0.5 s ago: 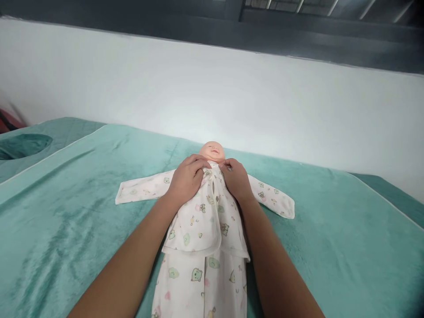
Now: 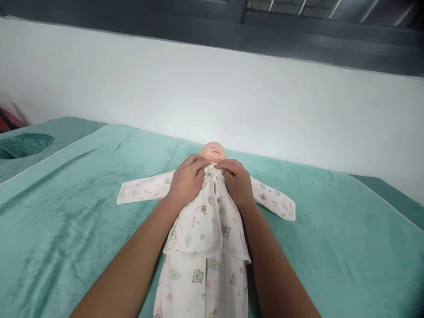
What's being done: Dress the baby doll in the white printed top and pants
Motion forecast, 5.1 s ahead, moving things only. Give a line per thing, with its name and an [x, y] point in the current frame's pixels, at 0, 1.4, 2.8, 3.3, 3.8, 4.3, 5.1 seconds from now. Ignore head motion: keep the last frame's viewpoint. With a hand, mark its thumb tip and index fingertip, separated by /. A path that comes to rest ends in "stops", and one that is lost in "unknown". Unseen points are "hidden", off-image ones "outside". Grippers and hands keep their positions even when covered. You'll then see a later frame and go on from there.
left hand: [201, 168]/[213, 164] [216, 182]/[214, 185] [216, 183]/[212, 187] [217, 175]/[213, 180] [218, 176]/[215, 176] [217, 178]/[212, 171] [218, 180]/[215, 171]
right hand: [227, 172]/[215, 170] [220, 190]/[221, 192] [220, 180]/[221, 186] [221, 179]/[220, 181] [217, 186]/[218, 180] [216, 189]/[219, 181] [212, 193]/[214, 180]

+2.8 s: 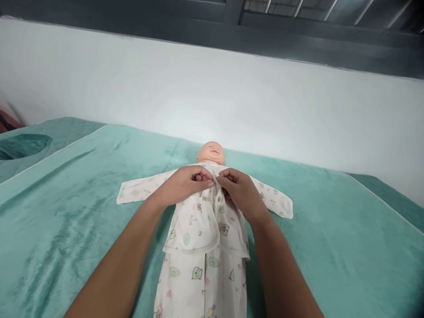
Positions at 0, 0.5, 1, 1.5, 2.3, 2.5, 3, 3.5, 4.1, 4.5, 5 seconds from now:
left hand: [215, 181]/[211, 185] [216, 173]/[212, 179] [217, 175]/[213, 175] [216, 177]/[211, 170] [217, 179]/[214, 170] [210, 178]/[214, 172] [203, 177]/[209, 185] [213, 196]/[211, 200] [215, 204]/[212, 205] [217, 202]/[216, 203] [219, 200]/[215, 201]
right hand: [218, 178]/[220, 185] [220, 177]/[219, 180] [216, 184]/[217, 179] [215, 187]/[218, 179] [211, 191]/[213, 179] [217, 181]/[215, 179] [212, 188]/[220, 188] [218, 209]/[231, 215] [220, 198]/[226, 211] [218, 201]/[223, 214] [219, 199]/[222, 213]

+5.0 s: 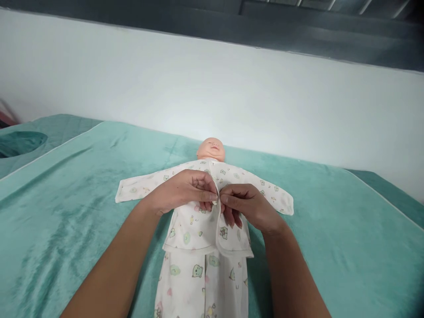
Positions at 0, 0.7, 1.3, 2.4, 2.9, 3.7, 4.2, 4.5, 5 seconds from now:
left hand: [220, 197]/[216, 198] [221, 199]/[213, 196] [213, 201]/[213, 192] [211, 201]/[214, 209] [213, 172]/[218, 177] [209, 172]/[214, 162] [211, 171]/[214, 165] stops
right hand: [220, 196]/[223, 210] [210, 208]/[220, 200] [213, 215]/[219, 198] [232, 176]/[231, 178] [219, 182]/[217, 167] [217, 177]/[213, 164] stops

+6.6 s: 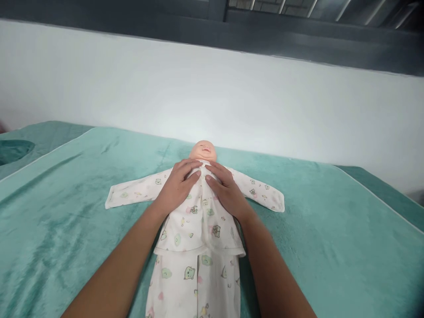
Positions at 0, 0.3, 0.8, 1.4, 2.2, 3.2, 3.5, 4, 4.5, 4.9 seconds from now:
left hand: [200, 171]/[205, 165] [203, 165]/[198, 171] [201, 165]/[199, 168] [197, 162]/[196, 166] [202, 162]/[202, 160] [200, 167]/[205, 160] [191, 199]/[195, 179] [165, 254]/[176, 243] [154, 266]/[160, 274] [122, 201]/[117, 189]
right hand: [208, 178]/[205, 167] [208, 177]/[204, 166] [208, 177]/[204, 166] [208, 177]/[205, 166] [208, 177]/[206, 165] [211, 187]/[206, 176] [211, 263]/[212, 223] [236, 256]/[226, 238] [237, 272]/[227, 259] [276, 205]/[281, 201]

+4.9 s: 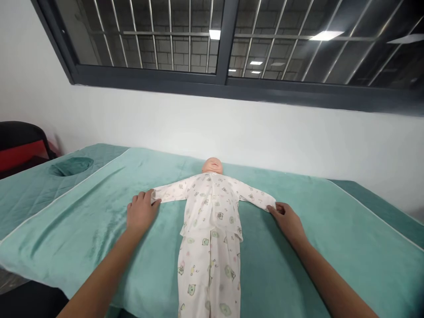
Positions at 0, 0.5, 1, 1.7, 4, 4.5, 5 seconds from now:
white printed baby top: [212, 203] [213, 204] [213, 204] [212, 202] [212, 202] [212, 200] [213, 186]
white printed baby pants: [209, 276] [209, 276] [209, 276] [209, 276] [209, 276] [211, 283] [209, 247]
left hand: [157, 199]/[153, 192] [151, 195]/[155, 189] [148, 199]/[156, 191] [178, 191]/[171, 184] outside unknown
right hand: [269, 206]/[274, 205] [272, 188]/[274, 190] [274, 196]/[273, 190] [240, 188]/[240, 188] unknown

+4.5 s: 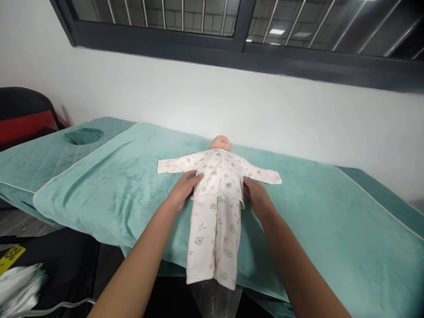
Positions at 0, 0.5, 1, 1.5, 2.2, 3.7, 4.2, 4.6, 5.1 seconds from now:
white printed baby top: [219, 174] [222, 162] stops
white printed baby pants: [214, 240] [215, 212] [217, 206] [217, 202] [218, 203] [216, 209] stops
crumpled white cloth: [20, 289] [20, 289] [20, 289] [20, 289] [20, 289] outside [10, 290] [76, 240] [216, 168]
right hand: [244, 177]/[242, 181] [239, 160]/[236, 160] [244, 188]/[246, 181] [222, 230]/[217, 219] [227, 229]/[221, 220] unknown

